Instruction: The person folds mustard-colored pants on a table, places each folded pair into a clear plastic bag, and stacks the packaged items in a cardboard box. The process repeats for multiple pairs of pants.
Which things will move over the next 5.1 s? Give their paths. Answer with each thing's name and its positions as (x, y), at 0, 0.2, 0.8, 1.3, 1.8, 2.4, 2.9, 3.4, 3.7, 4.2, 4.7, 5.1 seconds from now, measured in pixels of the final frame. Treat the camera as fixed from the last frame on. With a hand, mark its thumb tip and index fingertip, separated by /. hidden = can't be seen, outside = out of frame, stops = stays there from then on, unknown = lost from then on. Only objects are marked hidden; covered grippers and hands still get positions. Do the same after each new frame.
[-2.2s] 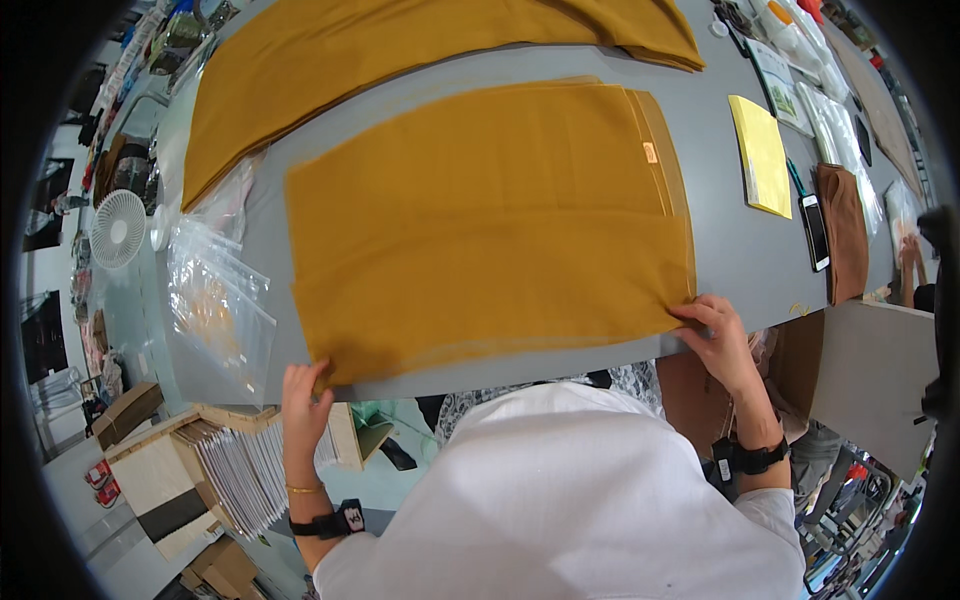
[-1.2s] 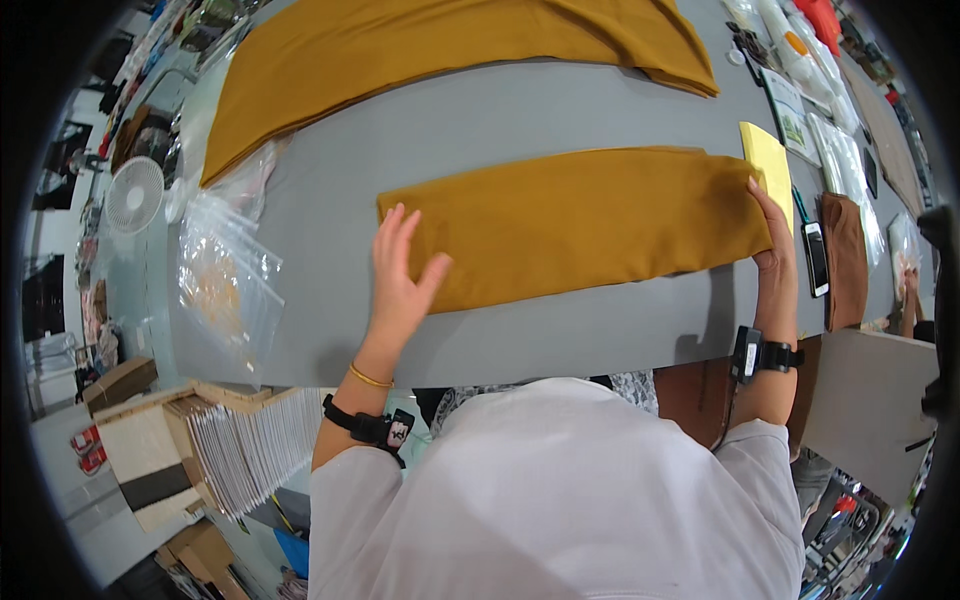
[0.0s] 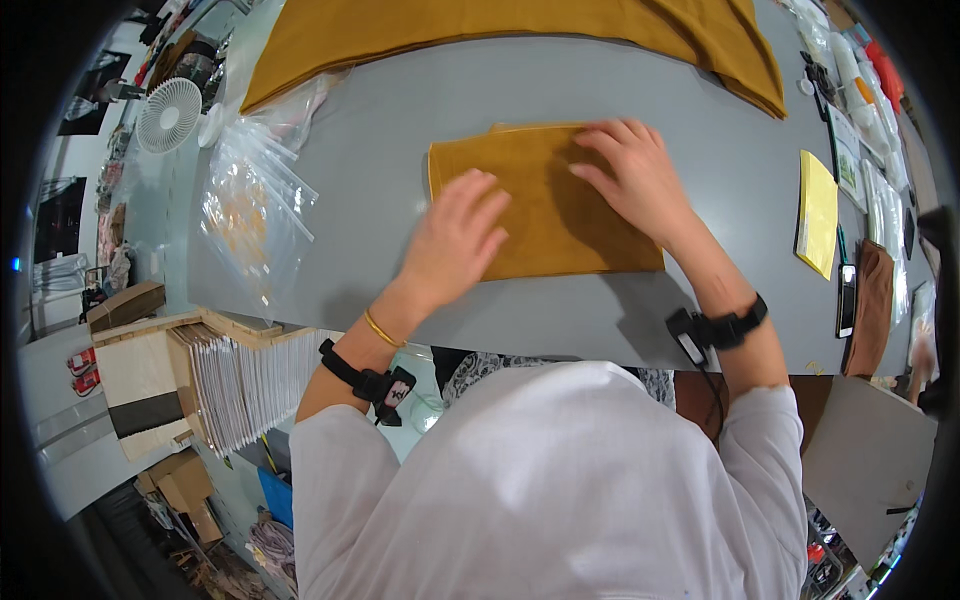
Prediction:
mustard-colored garment: (543, 201) (544, 206) (546, 207) (546, 202) (617, 170) (617, 170) (617, 170) (617, 170) (610, 188) (637, 251) (562, 178) (546, 162)
clear plastic zip bag: hidden hidden hidden hidden (266, 193) (456, 171) (551, 289) (445, 52) (479, 127) (543, 168) (552, 152) (543, 152)
left hand: (494, 228)/(496, 190) (442, 175)/(432, 149) (454, 158)/(473, 158) (499, 256)/(495, 200) (286, 181)/(274, 183) (416, 226)/(418, 216) (417, 253)/(417, 239) (482, 134)/(470, 92) (545, 196)/(528, 149) (558, 243)/(570, 220) (564, 259)/(595, 225) (596, 306)/(593, 239)
right hand: (570, 175)/(576, 142) (516, 146)/(520, 128) (546, 187)/(534, 176) (549, 223)/(536, 165) (528, 247)/(512, 192) (459, 241)/(438, 221) (653, 304)/(660, 290) (637, 172)/(650, 118) (571, 201)/(579, 138) (620, 245)/(618, 218) (558, 219)/(536, 157) (570, 203)/(538, 172)

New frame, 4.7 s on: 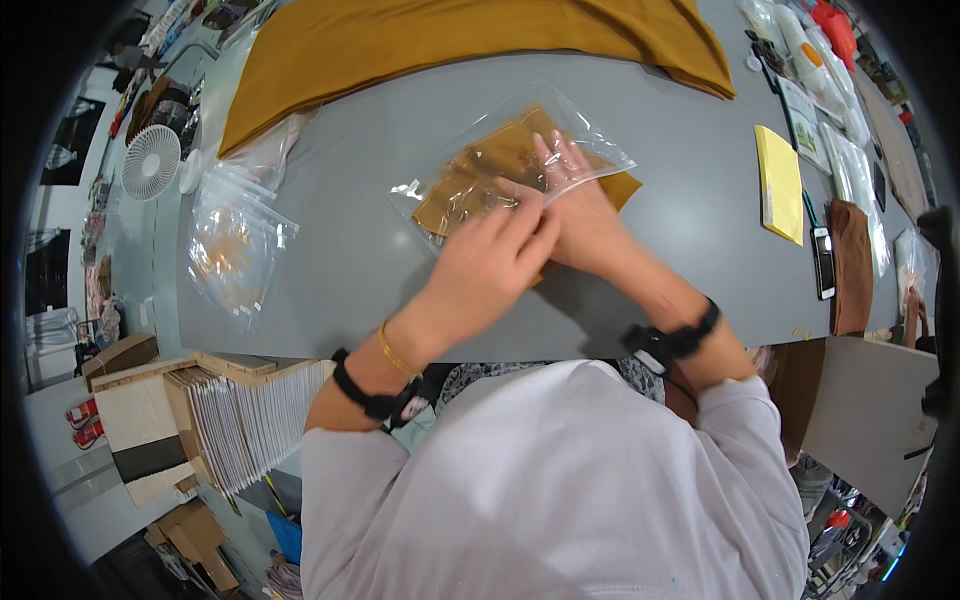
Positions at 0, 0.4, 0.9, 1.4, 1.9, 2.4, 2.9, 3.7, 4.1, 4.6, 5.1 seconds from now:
mustard-colored garment: (522, 187) (508, 177) (498, 163) (497, 159) (499, 167) (502, 182) (482, 197) (473, 193) (342, 372) (186, 436) (192, 417)
clear plastic zip bag: (510, 165) (505, 167) (502, 163) (501, 160) (502, 169) (503, 184) (484, 200) (476, 193) (344, 373) (188, 436) (193, 419)
left hand: (533, 262)/(557, 226) (574, 306)/(562, 243) (540, 322)/(550, 294) (452, 254)/(457, 236) (457, 270)/(462, 260) (458, 289)/(457, 285) (469, 264)/(472, 226) (421, 297)/(403, 304) (350, 429)/(342, 400) (196, 429)/(179, 414) (207, 403)/(184, 396)
right hand: (525, 227)/(496, 172) (536, 212)/(502, 187) (521, 272)/(492, 225) (507, 298)/(470, 247) (523, 282)/(506, 244) (555, 247)/(555, 242) (553, 208)/(536, 157) (520, 188)/(491, 139) (406, 332)/(363, 297) (418, 299)/(383, 272) (414, 309)/(382, 280)

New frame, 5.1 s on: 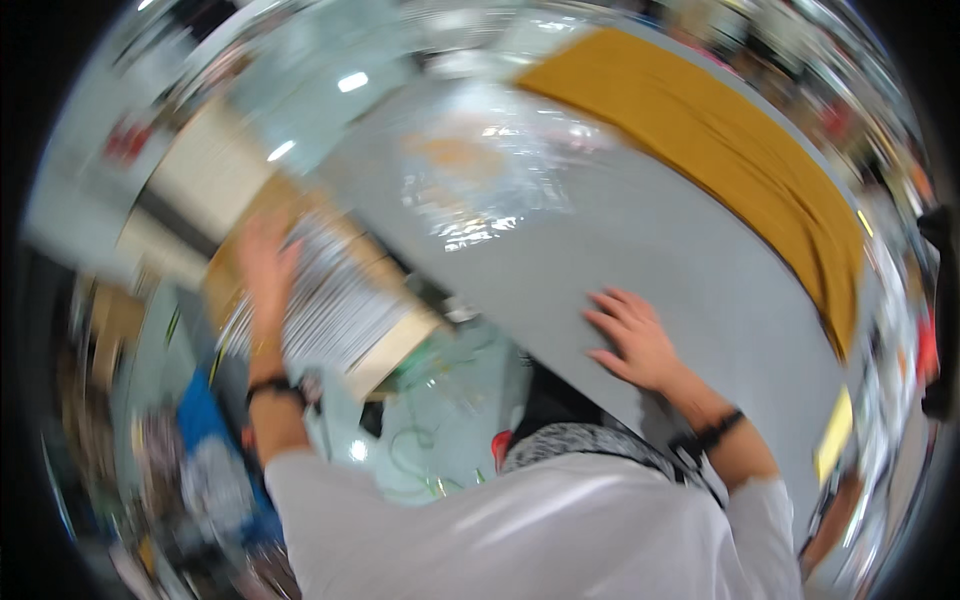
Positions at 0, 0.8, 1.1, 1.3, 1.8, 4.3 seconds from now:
mustard-colored garment: (735, 150) (787, 187) (819, 224) (809, 294) (788, 303) (850, 210)
left hand: (296, 245)/(281, 214) (729, 197)/(720, 217) (708, 160)/(712, 174) (644, 180)/(649, 191) (571, 122)/(579, 123) outside
right hand: (596, 355)/(591, 313) (859, 309)/(854, 304) (846, 373)/(851, 369) (795, 449)/(802, 440) (761, 569)/(767, 560) unknown

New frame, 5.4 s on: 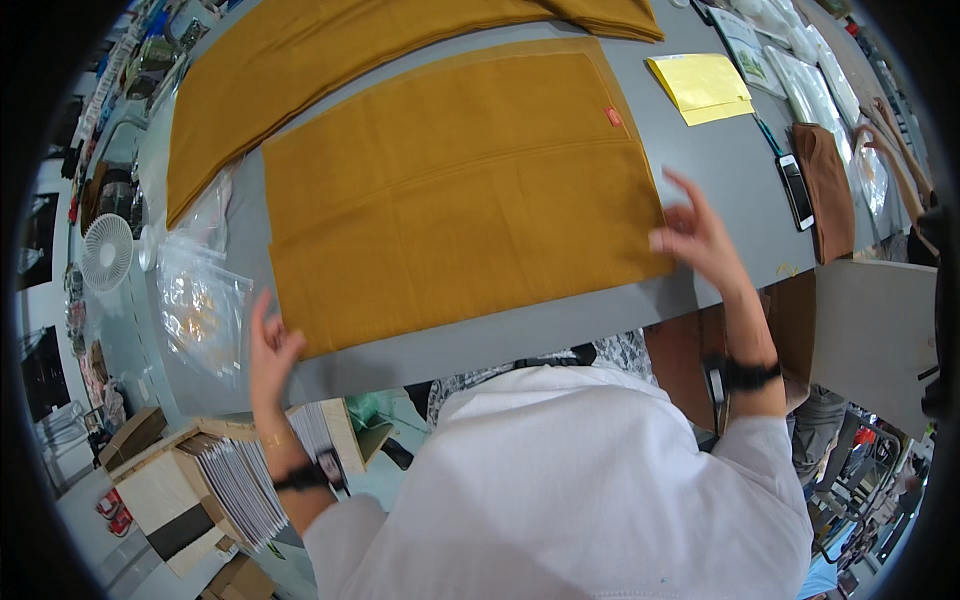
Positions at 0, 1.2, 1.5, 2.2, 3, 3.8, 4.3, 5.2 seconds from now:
mustard-colored garment: (458, 195) (497, 138) (544, 192) (442, 219) (547, 135) (547, 135) (547, 135) (526, 150)
clear plastic zip bag: hidden hidden hidden hidden (195, 308) (205, 219) (462, 310) (379, 121)
left hand: (300, 331)/(277, 295) (361, 223)/(340, 182) (403, 237)/(393, 210) (371, 222)/(369, 205) (248, 249)/(246, 243) (232, 244)/(232, 240) (334, 294)/(330, 282) (450, 188)/(420, 157)
right hand: (644, 237)/(648, 183) (631, 113)/(645, 123) (697, 105)/(683, 90) (518, 193)/(527, 144) (467, 261)/(439, 210) (374, 237)/(362, 206) (541, 284)/(552, 263) (501, 162)/(507, 103)

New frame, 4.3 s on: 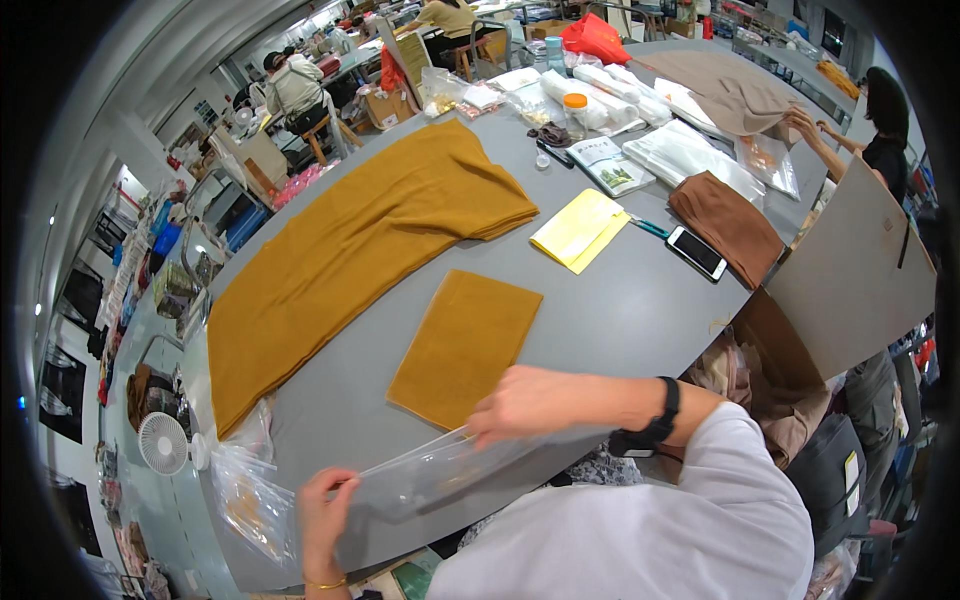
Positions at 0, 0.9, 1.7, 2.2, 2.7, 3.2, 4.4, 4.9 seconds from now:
mustard-colored garment: (465, 348) (469, 354) (480, 412) (422, 398) (402, 374) (417, 401) (405, 404) (407, 394)
clear plastic zip bag: (435, 472) (364, 360) (398, 389) (411, 388) (400, 372) (420, 401) (404, 407) (409, 394)
left hand: (356, 479)/(352, 472) (428, 397)/(402, 379) (416, 431)/(417, 398) (512, 474)/(490, 438) (501, 438)/(453, 402) (434, 461)/(419, 426) (439, 481)/(430, 459) (431, 492)/(425, 482)
right hand: (486, 443)/(490, 427) (455, 368)/(448, 322) (469, 434)/(456, 408) (485, 409)/(448, 401) (441, 388)/(411, 387) (473, 456)/(436, 440) (478, 394)/(455, 349) (450, 468)/(439, 466)

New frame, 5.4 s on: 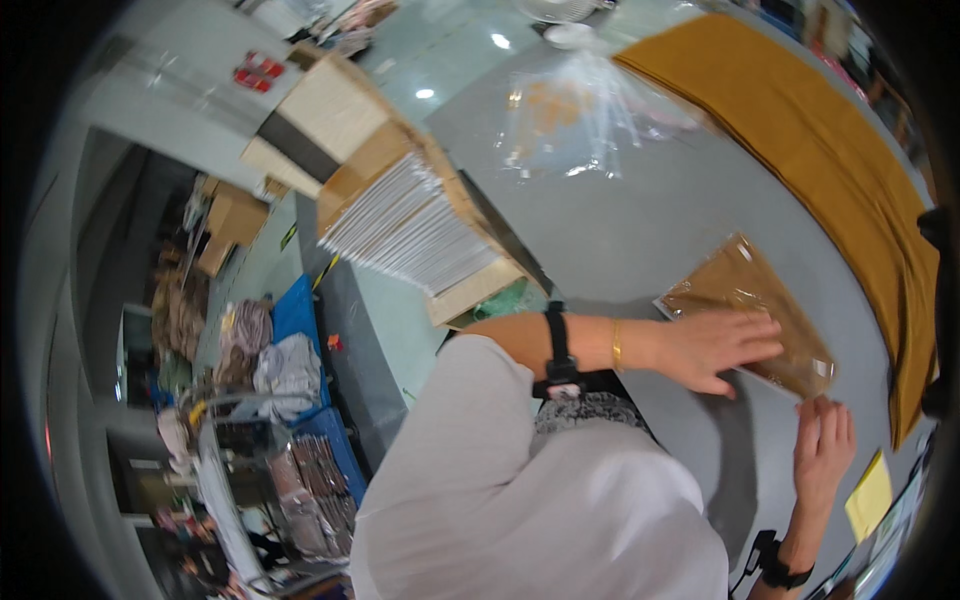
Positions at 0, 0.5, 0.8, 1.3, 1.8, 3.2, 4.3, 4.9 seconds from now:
mustard-colored garment: (747, 312) (343, 170) (316, 119) (355, 186) (259, 178) hidden hidden hidden
clear plastic zip bag: (747, 313) (342, 172) (317, 120) (356, 187) (258, 179) hidden hidden hidden
mustard-colored garment: (833, 165) (833, 165) (833, 165) (833, 165) (833, 165) (863, 205) (872, 241) (868, 243)
yellow folded paper: (869, 496) (869, 496) (869, 496) (869, 496) (869, 496) (869, 496) (863, 538) (858, 546)
left hand: (728, 382)/(757, 352) (291, 170)/(295, 157) (297, 154)/(295, 141) (323, 202)/(331, 188) (276, 180)/(273, 166) (833, 229)/(817, 233) (726, 159)/(754, 153) (796, 228)/(791, 234)
right hand: (803, 414)/(808, 404) (804, 351)/(803, 358) (781, 368)/(782, 376) (787, 355)/(787, 367) (781, 361)/(782, 370) (910, 384)/(907, 380) (834, 533)/(849, 523) (888, 441)/(890, 432)

